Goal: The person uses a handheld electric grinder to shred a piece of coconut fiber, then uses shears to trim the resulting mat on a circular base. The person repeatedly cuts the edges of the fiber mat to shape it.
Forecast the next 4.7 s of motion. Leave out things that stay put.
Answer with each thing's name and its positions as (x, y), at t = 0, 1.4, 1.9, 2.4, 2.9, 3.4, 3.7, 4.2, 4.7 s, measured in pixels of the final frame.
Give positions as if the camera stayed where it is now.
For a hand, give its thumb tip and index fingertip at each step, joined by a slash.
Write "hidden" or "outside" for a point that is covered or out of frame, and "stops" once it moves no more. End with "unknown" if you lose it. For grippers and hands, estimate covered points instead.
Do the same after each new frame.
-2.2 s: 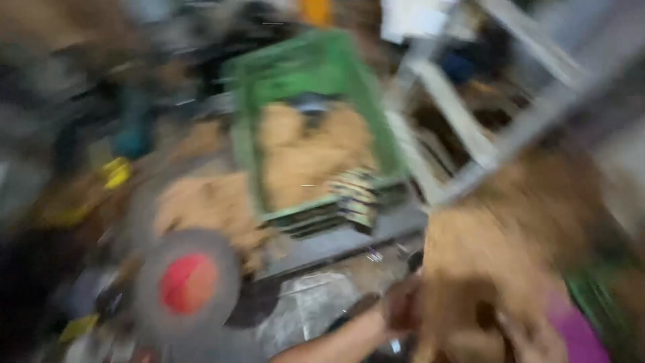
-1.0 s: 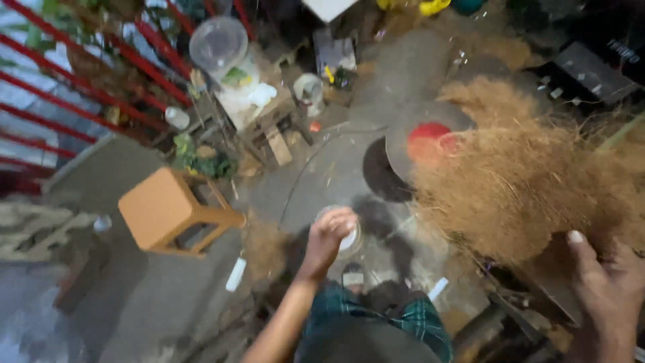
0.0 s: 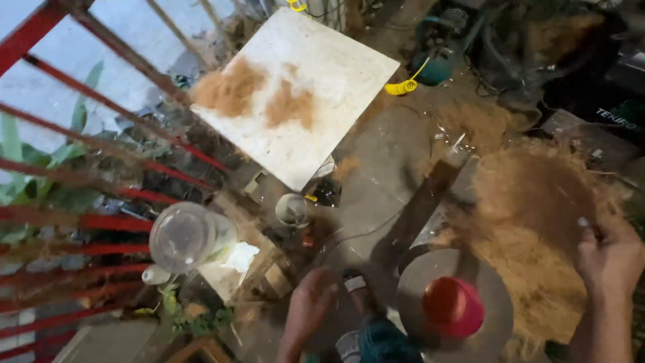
coconut fiber mat: (534, 202) outside outside outside outside outside outside outside outside
left hand: (335, 288)/(331, 270) (443, 28)/(438, 31) outside outside outside (482, 6)/(480, 15) outside outside outside
right hand: (585, 220)/(586, 231) outside outside outside outside outside outside outside outside

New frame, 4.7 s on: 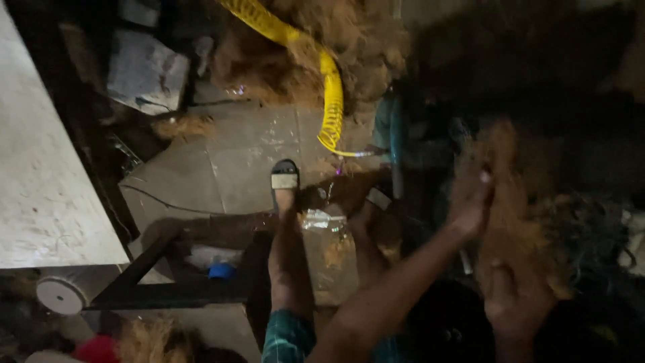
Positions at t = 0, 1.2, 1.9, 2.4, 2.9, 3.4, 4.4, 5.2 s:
coconut fiber mat: (506, 202) (497, 192) (474, 154) (469, 141) (469, 137) (477, 139) (476, 155) (468, 158)
left hand: (484, 175)/(484, 169) (456, 211)/(462, 214) (447, 195)/(448, 195) (488, 195)/(471, 163) (476, 159)/(460, 139) (465, 136)/(455, 132) (466, 140)/(468, 157) (456, 158)/(468, 162)
right hand: (503, 265)/(511, 251) (522, 199)/(527, 196) (485, 128)/(482, 123) (488, 161)/(515, 136) (491, 163)/(511, 145) (498, 240)/(517, 221) (476, 283)/(471, 269) (479, 248)/(462, 234)

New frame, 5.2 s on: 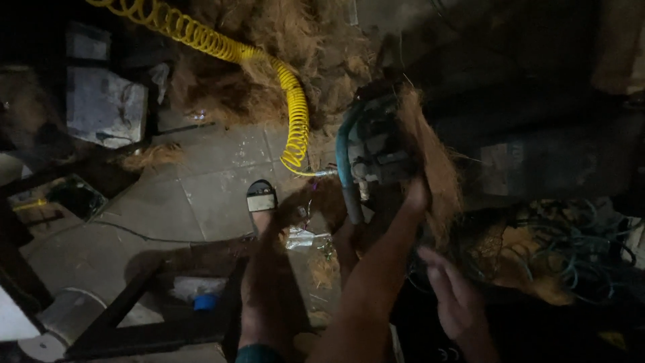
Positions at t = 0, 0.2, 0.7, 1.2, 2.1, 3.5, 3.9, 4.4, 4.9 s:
coconut fiber mat: (433, 161) (432, 147) (433, 146) (427, 164) (428, 146) (457, 159) (432, 156) (404, 147) (409, 149)
left hand: (421, 163)/(435, 166) (420, 184)/(420, 181) (430, 184)/(439, 175) (414, 144)/(406, 146) (311, 185)/(310, 160) (264, 250)/(269, 239) (273, 261)/(277, 251) (282, 296)/(286, 278) (274, 306)/(278, 288)
right hand: (437, 267)/(423, 251) (419, 197)/(416, 178) (418, 166)/(411, 153) (411, 174)/(409, 160) (416, 151)/(407, 147) (408, 194)/(403, 190) (381, 189)/(391, 189) (419, 184)/(421, 169) (411, 201)/(424, 176)

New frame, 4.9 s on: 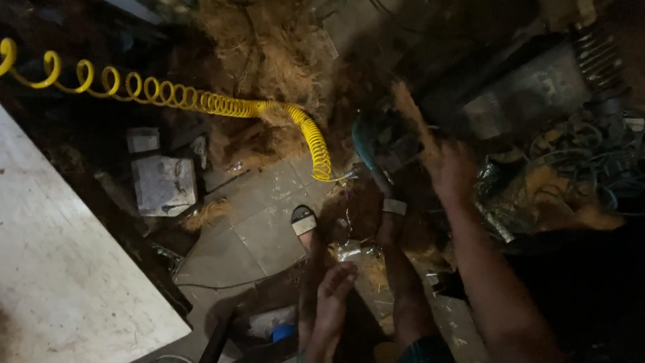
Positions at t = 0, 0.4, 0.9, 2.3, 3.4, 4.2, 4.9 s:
coconut fiber mat: (420, 129) (416, 129) (412, 130) (411, 144) (544, 249) outside outside
left hand: (354, 279)/(353, 267) (355, 288)/(353, 276) (360, 287)/(358, 276) (402, 148)/(401, 143) (430, 319)/(436, 312) outside outside
right hand: (436, 169)/(439, 146) (434, 169)/(432, 153) (428, 170)/(427, 158) (431, 190)/(438, 182) outside unknown

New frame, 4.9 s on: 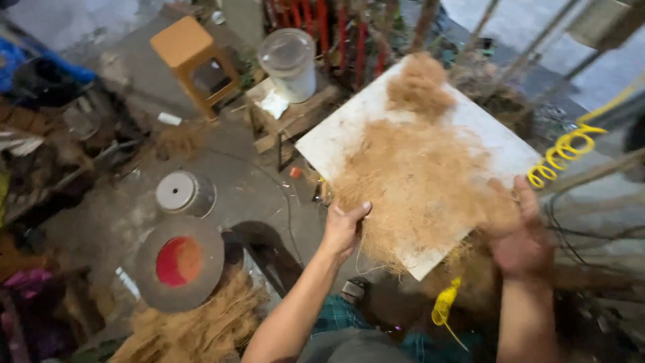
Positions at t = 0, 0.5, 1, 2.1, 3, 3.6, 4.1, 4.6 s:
coconut fiber mat: (418, 192) (332, 189) (277, 213) (129, 212) (126, 328) (61, 275) (55, 274) (76, 279)
left hand: (372, 203)/(358, 204) (234, 248)/(267, 219) (254, 251)/(244, 242) (129, 292)/(123, 255) outside/(168, 341) (88, 290)/(119, 314) (104, 267)/(129, 285) (125, 237)/(126, 254)
right hand: (529, 213)/(514, 181) (375, 184)/(375, 163) (295, 177)/(285, 156) (126, 183)/(125, 179) (96, 286)/(94, 288) (23, 252)/(20, 258) (19, 252)/(8, 264) (17, 253)/(24, 259)

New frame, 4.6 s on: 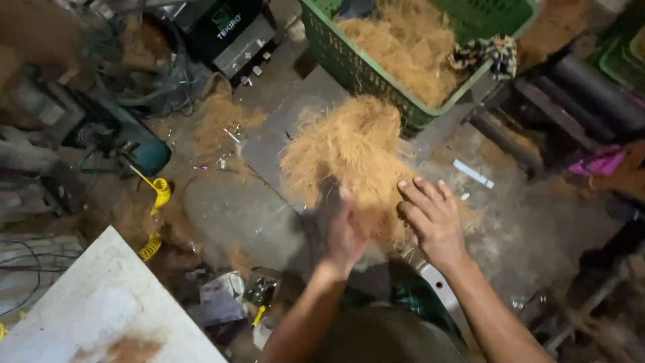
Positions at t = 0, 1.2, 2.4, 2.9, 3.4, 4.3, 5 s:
coconut fiber mat: (375, 187) (370, 150) (373, 99) (375, 63) (369, 75) (313, 168) (313, 311)
black-handled shears: hidden hidden hidden (462, 66) (450, 75) hidden (433, 151)
left hand: (370, 232)/(363, 214) (400, 186)/(396, 132) (369, 106)/(369, 125) (372, 67)/(378, 77) (368, 69)/(352, 91) (311, 184)/(308, 187) (333, 334)/(334, 331)
right hand: (402, 213)/(399, 205) (416, 174)/(415, 150) (406, 103)/(406, 106) (463, 44)/(471, 47) (445, 63)/(440, 67) unknown

